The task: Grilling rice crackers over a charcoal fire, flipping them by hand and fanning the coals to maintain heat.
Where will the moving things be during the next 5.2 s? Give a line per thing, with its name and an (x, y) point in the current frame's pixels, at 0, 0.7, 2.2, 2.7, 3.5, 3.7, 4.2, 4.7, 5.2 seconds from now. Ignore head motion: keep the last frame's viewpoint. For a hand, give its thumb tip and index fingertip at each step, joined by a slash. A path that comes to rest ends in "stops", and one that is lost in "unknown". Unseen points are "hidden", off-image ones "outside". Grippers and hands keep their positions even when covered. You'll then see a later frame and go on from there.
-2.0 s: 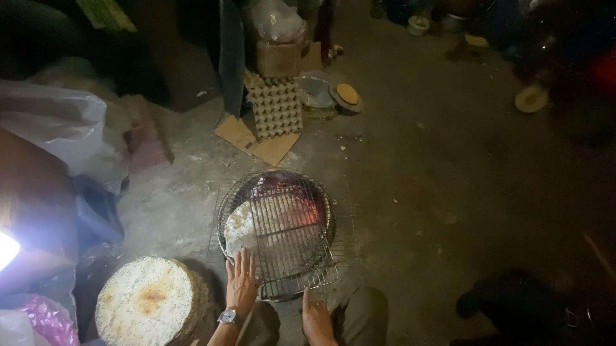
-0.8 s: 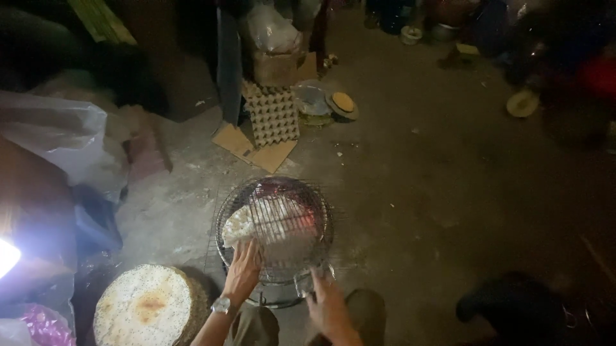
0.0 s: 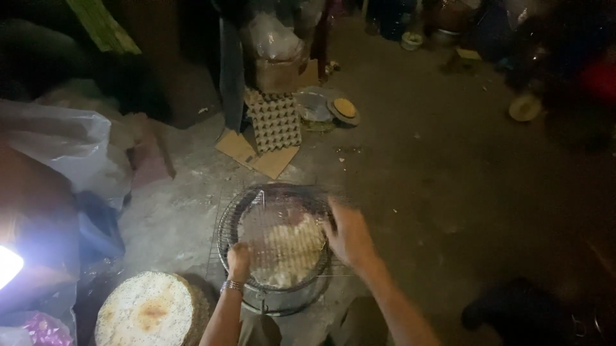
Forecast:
rectangular wire rack with handle: (293, 207) (289, 240) (295, 241) (292, 241) stops
left hand: (247, 251)/(252, 250) (230, 263)/(232, 266) (218, 335)/(218, 337) (225, 335)/(227, 329) (252, 311)/(245, 291) (248, 310)/(246, 284) (248, 294)/(248, 269) (262, 293)/(256, 267) (271, 294)/(250, 266)
right hand: (323, 226)/(329, 200) (317, 318)/(312, 297) (310, 328)/(314, 298) (309, 327)/(314, 296) (318, 324)/(313, 297) (319, 325)/(313, 297) (319, 324)/(312, 297) (319, 324)/(312, 299) (308, 329)/(313, 294)

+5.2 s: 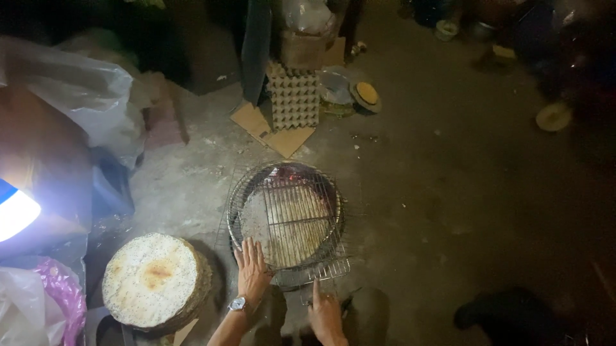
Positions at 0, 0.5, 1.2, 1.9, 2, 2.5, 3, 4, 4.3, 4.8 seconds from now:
rectangular wire rack with handle: (299, 221) (301, 217) (312, 171) (300, 223) stops
left hand: (276, 271)/(259, 241) (287, 257)/(295, 241) (252, 261)/(255, 234) (247, 265)/(238, 263) (245, 269)/(237, 266) (245, 278)/(238, 274) (246, 278)/(241, 270) (255, 285)/(244, 270) stops
right hand: (308, 309)/(317, 276) (332, 252)/(343, 222) (338, 176)/(351, 152) (316, 307)/(316, 289) (319, 302)/(320, 281) stops

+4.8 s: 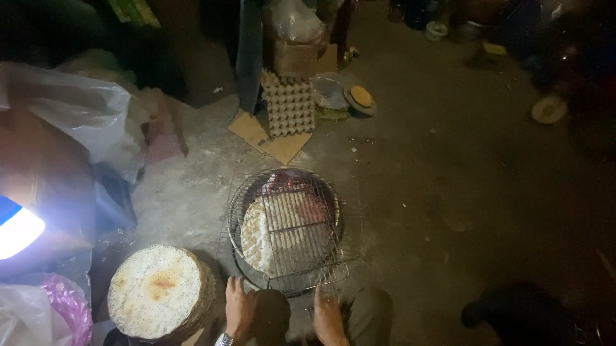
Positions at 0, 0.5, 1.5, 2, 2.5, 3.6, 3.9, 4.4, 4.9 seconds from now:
rectangular wire rack with handle: (298, 227) (298, 228) (297, 230) (298, 231) (299, 227) (303, 214) (300, 226) stops
left hand: (255, 292)/(242, 277) (252, 291)/(240, 269) (257, 270)/(257, 245) (253, 271)/(259, 247) (264, 263)/(265, 246) (244, 255)/(247, 243) (249, 239)/(247, 237) (235, 273)/(226, 267) (234, 297)/(230, 295)
right hand: (320, 309)/(318, 282) (319, 311)/(318, 283) (322, 308)/(318, 285) (322, 307)/(317, 287) (322, 306)/(322, 279) (328, 261)/(337, 234) (322, 309)/(320, 284) (318, 310)/(317, 286) (309, 309)/(318, 283)

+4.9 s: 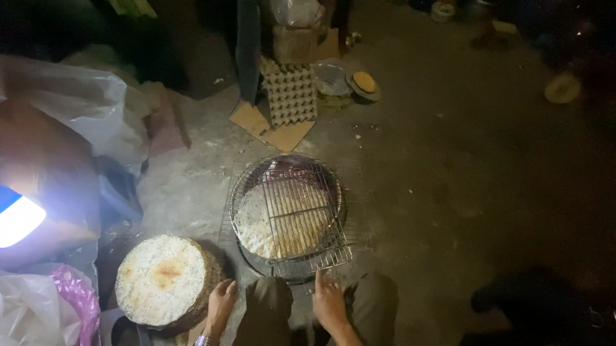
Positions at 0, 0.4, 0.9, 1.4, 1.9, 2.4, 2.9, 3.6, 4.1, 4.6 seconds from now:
rectangular wire rack with handle: (298, 212) (300, 212) (300, 212) (300, 215) (301, 217) (300, 219) (300, 217) (290, 200) (300, 146) (291, 200)
left hand: (235, 282)/(233, 280) (248, 282)/(247, 278) (266, 275)/(265, 271) (262, 279)/(258, 264) (277, 277)/(261, 247) (281, 274)/(262, 245) (281, 272)/(259, 243) (286, 242)/(294, 228) (264, 220)/(265, 227) (270, 258)/(265, 234)
right hand: (310, 292)/(319, 266) (314, 292)/(319, 266) (323, 291)/(319, 266) (323, 294)/(319, 270) (321, 299)/(318, 274) (318, 299)/(320, 274) (313, 303)/(320, 273) (319, 248)/(330, 218) (329, 148)/(340, 124) (318, 233)/(319, 204)

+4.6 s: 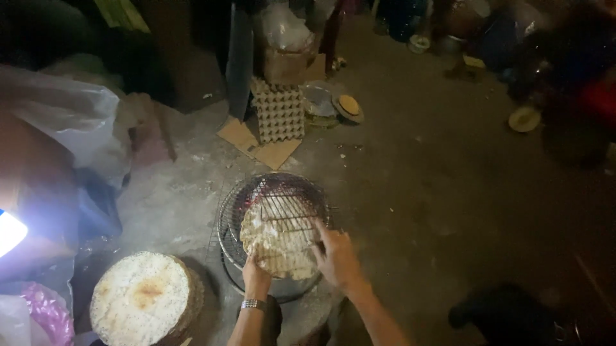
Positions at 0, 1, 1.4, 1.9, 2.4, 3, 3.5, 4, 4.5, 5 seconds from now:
rectangular wire rack with handle: (289, 213) (290, 230) (291, 232) stops
left hand: (261, 271)/(256, 247) (251, 291)/(260, 288) (235, 299)/(243, 301) (235, 300)/(243, 298) (238, 296)/(241, 296) (240, 293)/(243, 294) (250, 296)/(243, 281) (259, 294)/(243, 266) (261, 290)/(243, 263) (262, 290)/(246, 262)
right hand: (313, 245)/(315, 218) (306, 312)/(302, 288) (294, 320)/(302, 290) (296, 318)/(302, 290) (298, 316)/(302, 289) (302, 315)/(301, 290) (301, 316)/(302, 289) stops

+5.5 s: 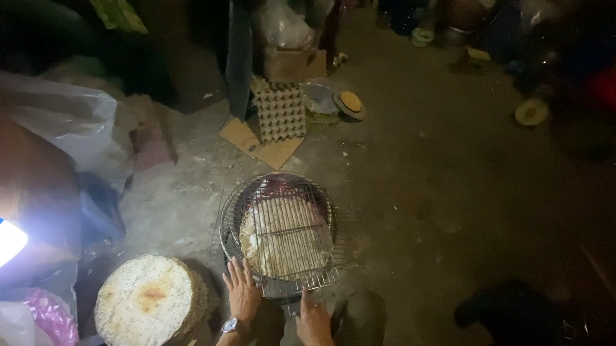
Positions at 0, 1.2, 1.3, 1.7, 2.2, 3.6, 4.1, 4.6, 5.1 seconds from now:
round sesame rice cracker: (285, 238) (296, 228) (289, 229) (283, 230) stops
rectangular wire rack with handle: (291, 230) (301, 182) (299, 198) (296, 226) (296, 229) stops
left hand: (258, 288)/(245, 258) (265, 237)/(265, 243) (255, 246)/(259, 243) (235, 245)/(238, 234) (231, 283)/(230, 283) (232, 311)/(232, 311) (233, 312)/(235, 312) (249, 300)/(243, 292) (249, 293)/(248, 263)
right hand: (295, 317)/(303, 286) (330, 187)/(338, 164) (326, 216)/(334, 190) (319, 310)/(316, 280) (312, 312)/(312, 285) (299, 316)/(308, 285) (298, 316)/(309, 286) (303, 314)/(308, 284) (311, 313)/(309, 285)

